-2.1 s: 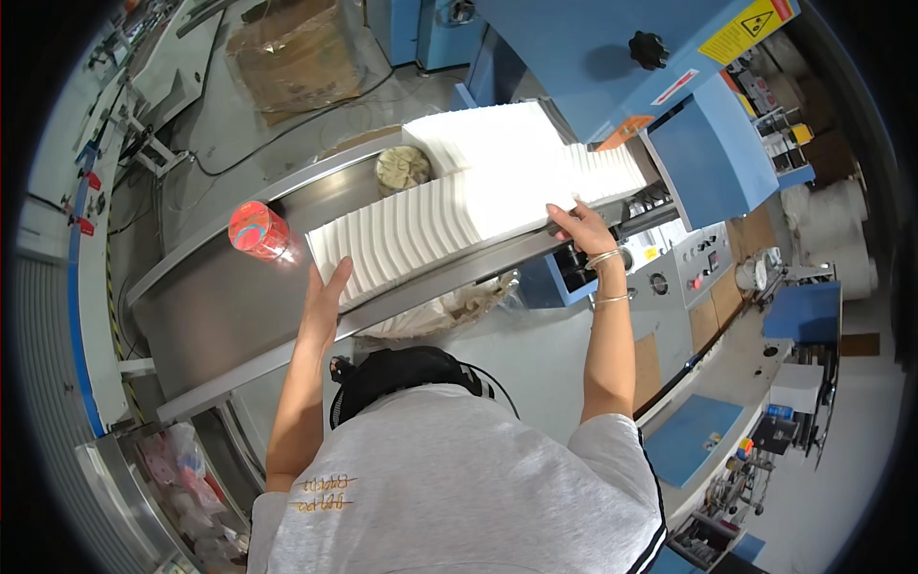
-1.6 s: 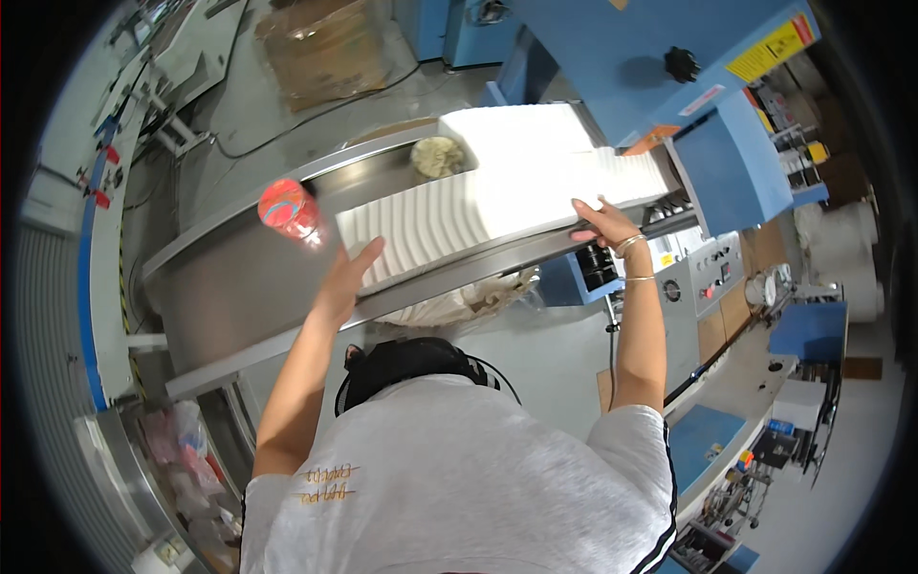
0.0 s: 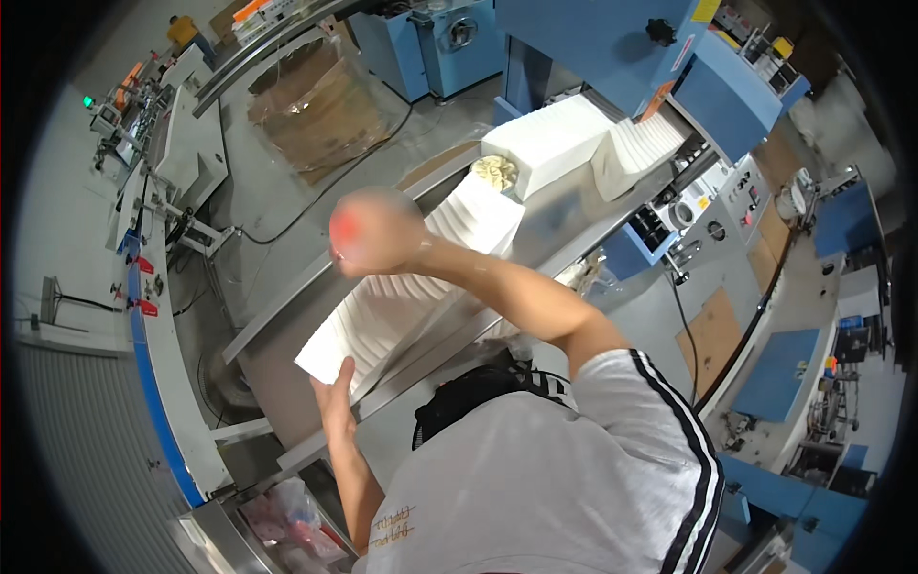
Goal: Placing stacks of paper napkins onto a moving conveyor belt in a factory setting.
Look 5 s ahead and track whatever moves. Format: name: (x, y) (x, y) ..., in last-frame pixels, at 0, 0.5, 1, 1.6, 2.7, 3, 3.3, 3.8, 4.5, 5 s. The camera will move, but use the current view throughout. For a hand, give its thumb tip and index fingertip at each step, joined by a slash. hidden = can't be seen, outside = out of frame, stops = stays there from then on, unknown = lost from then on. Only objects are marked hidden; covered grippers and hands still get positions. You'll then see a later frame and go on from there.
long row of white folded napkins: (413, 284) (409, 282) (395, 297) (349, 345) (192, 495) (224, 548) (257, 572) (252, 571) outside outside
red can: (353, 234) (571, 193) (585, 195) (585, 195) hidden hidden hidden hidden hidden hidden
left hand: (349, 361)/(316, 351) (344, 363)/(315, 353) (321, 366)/(323, 362) (275, 394)/(292, 384) (217, 507)/(207, 495) outside/(257, 572) outside (252, 565)/(260, 553) (224, 527)/(216, 520) (211, 522)/(212, 536)
right hand: (357, 260)/(353, 215) (567, 185)/(581, 165) (466, 194)/(491, 201) (447, 225)/(450, 248) (203, 402)/(202, 369) (200, 499)/(201, 491) (215, 549)/(228, 542) outside outside (222, 517)/(216, 524)

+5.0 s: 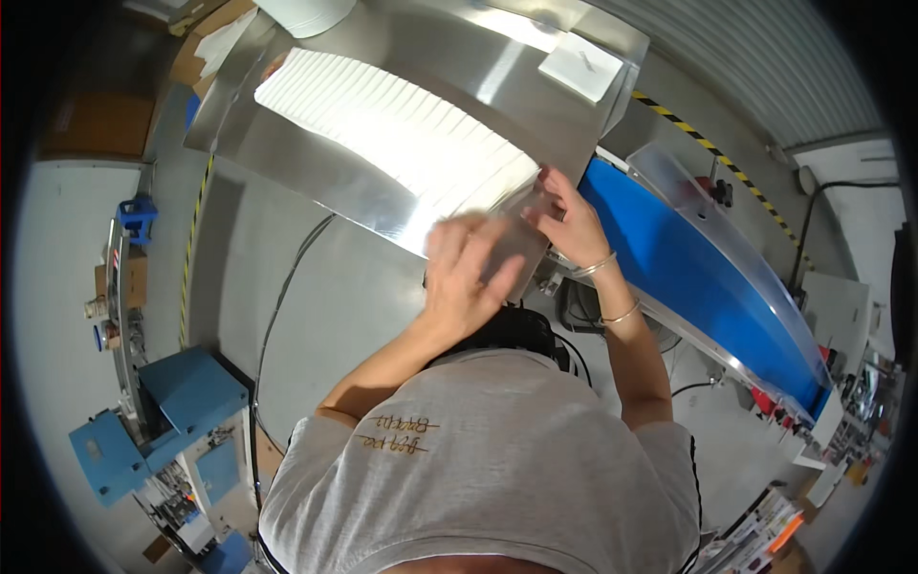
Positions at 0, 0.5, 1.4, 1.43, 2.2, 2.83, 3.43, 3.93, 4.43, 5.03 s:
long row of white folded napkins: (402, 132) (404, 126) (403, 131) (403, 131) (394, 122) (395, 120) (384, 116) (380, 114) (373, 112) (367, 110)
small white napkin stack: hidden hidden hidden hidden (581, 229) (818, 403) (818, 403) (818, 403) (818, 403) hidden
small white napkin stack: hidden hidden hidden hidden hidden (516, 193) (691, 265) stops
small white napkin stack: hidden hidden hidden hidden hidden hidden (496, 175) (633, 224) (723, 294) (723, 294)
small white napkin stack: hidden hidden hidden hidden hidden hidden hidden hidden (488, 179) (795, 379)
left hand: (515, 261)/(502, 214) (481, 207)/(496, 181) (480, 203)/(499, 178) (479, 203)/(500, 181) (472, 196)/(483, 166) (472, 198)/(489, 177) (457, 187)/(474, 173) (447, 180)/(460, 159) (454, 181)/(461, 156) (437, 174)/(454, 156)
right hand: (526, 218)/(540, 167) (529, 198)/(540, 158) (538, 203)/(542, 166) (538, 203)/(542, 167) (588, 193)/(593, 195) (526, 209)/(534, 169) (595, 214)/(620, 185) (653, 224)/(667, 234) (510, 190)/(518, 160) (545, 190)/(559, 154)

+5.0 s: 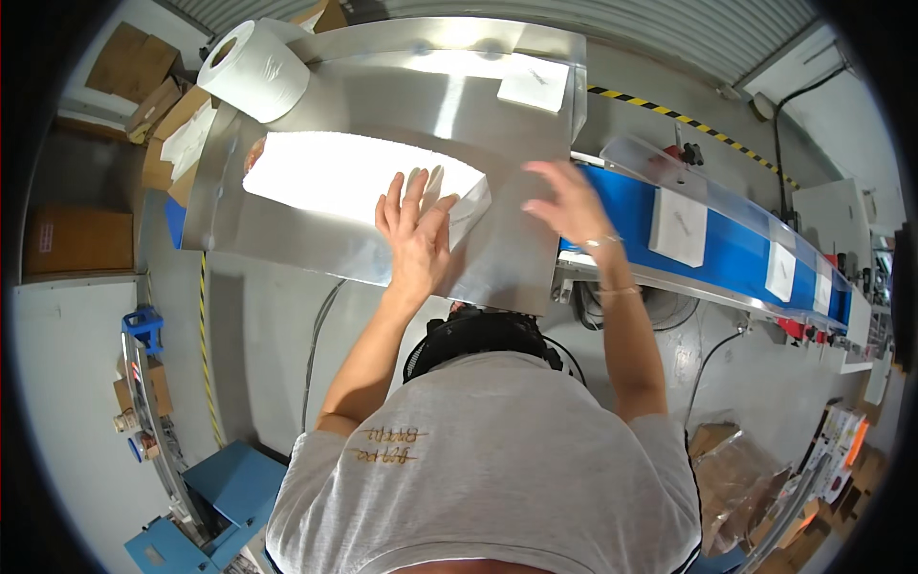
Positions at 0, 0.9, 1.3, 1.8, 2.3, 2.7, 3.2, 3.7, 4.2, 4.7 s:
long row of white folded napkins: (361, 175) (354, 173) (358, 173) (352, 174) (348, 172) (343, 171) (340, 169) (335, 172) (329, 173) (324, 175)
small white napkin stack: hidden (510, 215) (665, 229) (788, 277) (788, 277) (788, 277) hidden hidden hidden hidden
small white napkin stack: hidden hidden hidden (552, 205) (785, 278) (785, 278) (785, 278) (785, 278) hidden hidden
small white napkin stack: hidden hidden hidden hidden (446, 196) (590, 203) (736, 255) stops
small white napkin stack: hidden hidden hidden hidden hidden hidden (446, 197) (640, 218) (709, 241) (709, 241)
small white napkin stack: hidden hidden hidden hidden hidden hidden hidden hidden (464, 198) (765, 253)
left hand: (440, 218)/(451, 197) (430, 214)/(431, 186) (430, 215)/(439, 196) (416, 208)/(421, 180) (427, 215)/(435, 194) (405, 204)/(411, 182) (412, 206)/(413, 179) (395, 203)/(404, 182) (387, 195)/(390, 171) (386, 202)/(397, 179)
right hand: (538, 205)/(541, 168) (525, 204)/(526, 191) (627, 209)/(652, 185) (579, 193)/(583, 199) (478, 211)/(475, 171) (615, 194)/(625, 200) (472, 202)/(469, 173) (603, 196)/(622, 177) (520, 181)/(527, 177) (514, 184)/(519, 156)

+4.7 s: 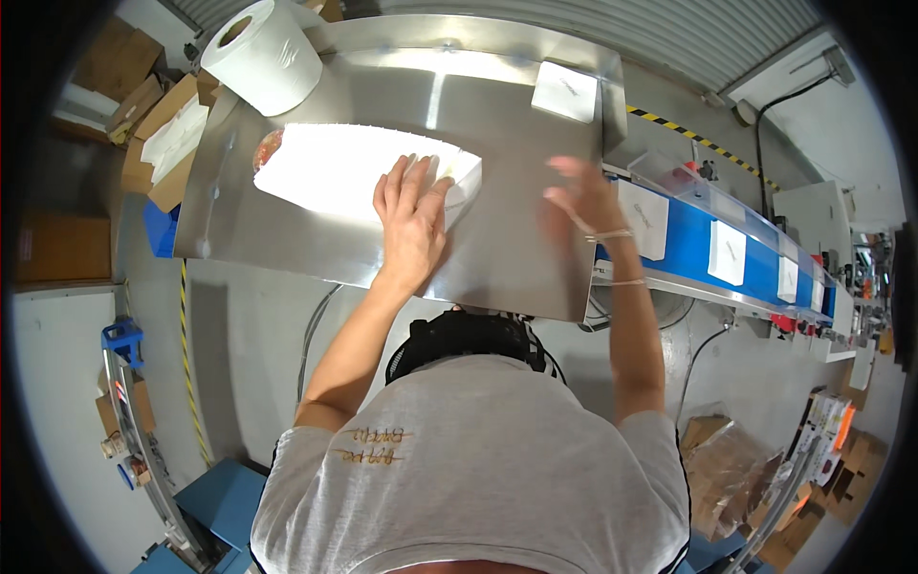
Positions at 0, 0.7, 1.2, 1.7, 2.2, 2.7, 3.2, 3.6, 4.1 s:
long row of white folded napkins: (363, 172) (376, 161) (374, 161) (356, 165) (349, 162) (349, 164) (337, 160) stops
small white napkin stack: hidden (700, 227) (751, 228) (751, 228) (751, 228) (751, 228) hidden hidden hidden
small white napkin stack: hidden hidden (598, 159) (585, 194) (694, 199) stops
small white napkin stack: hidden hidden hidden hidden (439, 143) (597, 203) (678, 206) stops
small white napkin stack: hidden hidden hidden hidden hidden hidden (418, 164) (538, 193) (670, 222)
left hand: (432, 206)/(448, 182) (393, 178)/(399, 155) (433, 200)/(447, 186) (406, 190)/(414, 166) (415, 195)/(427, 176) (396, 189)/(404, 168) (397, 192)/(409, 173) (382, 184)/(389, 162) (388, 189)/(401, 169)
right hand: (558, 193)/(561, 166) (635, 198)/(654, 197) (505, 203)/(501, 166) (602, 202)/(607, 206) (486, 189)/(483, 162) (621, 202)/(631, 196) (458, 182)/(457, 147) (568, 186)/(573, 190) (456, 186)/(455, 151)

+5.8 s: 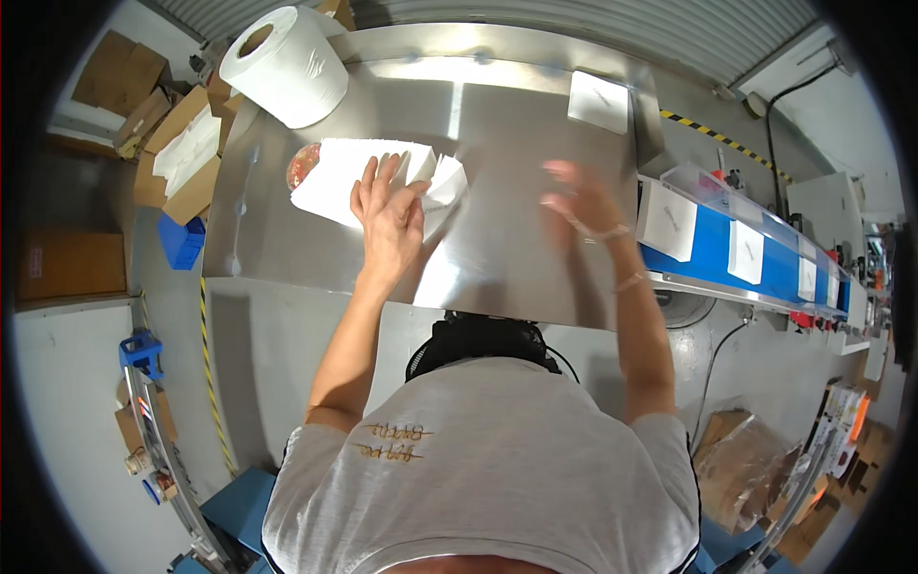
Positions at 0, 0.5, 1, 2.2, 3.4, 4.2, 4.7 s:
long row of white folded napkins: (361, 181) (369, 178) (355, 181) (356, 172) (351, 178) (344, 168) (352, 172)
small white napkin stack: (448, 182) (558, 201) (692, 226) (692, 226) hidden hidden hidden
small white napkin stack: hidden hidden (434, 185) (734, 242) (734, 242) hidden hidden
small white napkin stack: hidden hidden hidden (431, 179) (800, 270) stops
small white napkin stack: hidden hidden hidden hidden (523, 184) (733, 237) (733, 237)
small white napkin stack: hidden hidden hidden hidden hidden (410, 179) (642, 208)
left hand: (412, 206)/(424, 185) (390, 197)/(394, 170) (398, 201)/(410, 183) (392, 195)/(387, 165) (355, 195)/(357, 169) (368, 188)/(355, 155) (353, 192)/(358, 171)
right hand: (563, 201)/(566, 166) (573, 189)/(575, 191) (524, 195)/(525, 163) (442, 184)/(440, 160) (557, 177)/(561, 179) (432, 179)/(434, 153) (675, 197)/(704, 191)

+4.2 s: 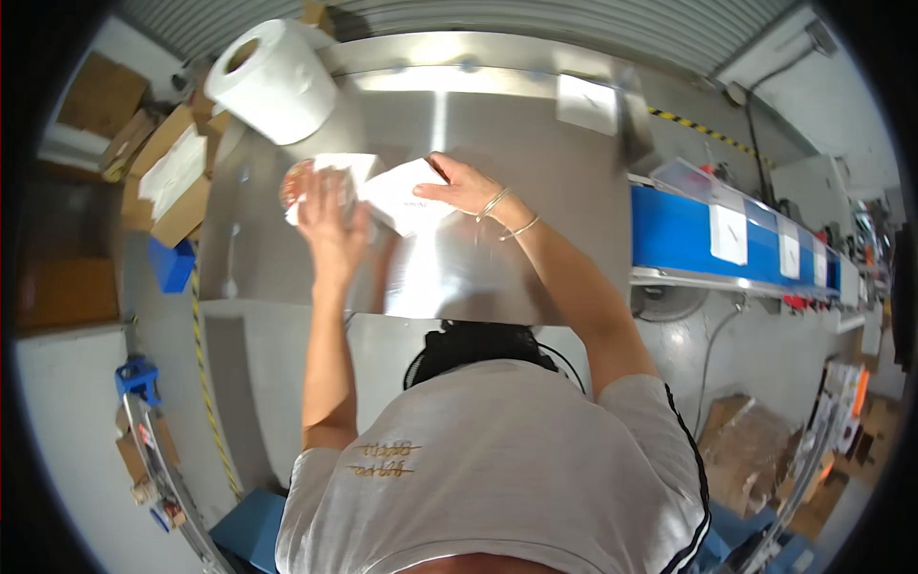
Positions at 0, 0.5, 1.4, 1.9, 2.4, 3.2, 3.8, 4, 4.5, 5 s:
long row of white folded napkins: (334, 187) (342, 190) (341, 190) (326, 183) (357, 188) (526, 231) (532, 216) (521, 231) (621, 261) (658, 253)
small white napkin stack: (410, 197) (638, 210) (761, 244) (761, 244) (761, 244) hidden hidden hidden hidden hidden
small white napkin stack: hidden hidden (636, 209) (706, 227) (706, 227) (706, 227) hidden hidden hidden hidden
small white napkin stack: hidden hidden hidden (315, 206) (541, 203) (804, 262) stops
small white napkin stack: hidden hidden hidden hidden hidden hidden (551, 246) (618, 235) (748, 240) (748, 240)
left hand: (360, 206)/(345, 172) (345, 210)/(348, 189) (330, 207)/(330, 184) (343, 213)/(346, 192) (347, 204)/(338, 181) (506, 251)/(519, 225) (519, 256)/(523, 229) (492, 250)/(502, 223) (588, 266)/(611, 251) (634, 240)/(634, 210)
right hand: (423, 193)/(423, 165) (663, 193)/(691, 185) (657, 199)/(662, 197) (412, 191)/(404, 160) (542, 186)/(547, 180) (609, 227)/(618, 205) (562, 246)/(554, 224) (631, 218)/(630, 217) (704, 212)/(701, 204) (677, 247)/(670, 229)

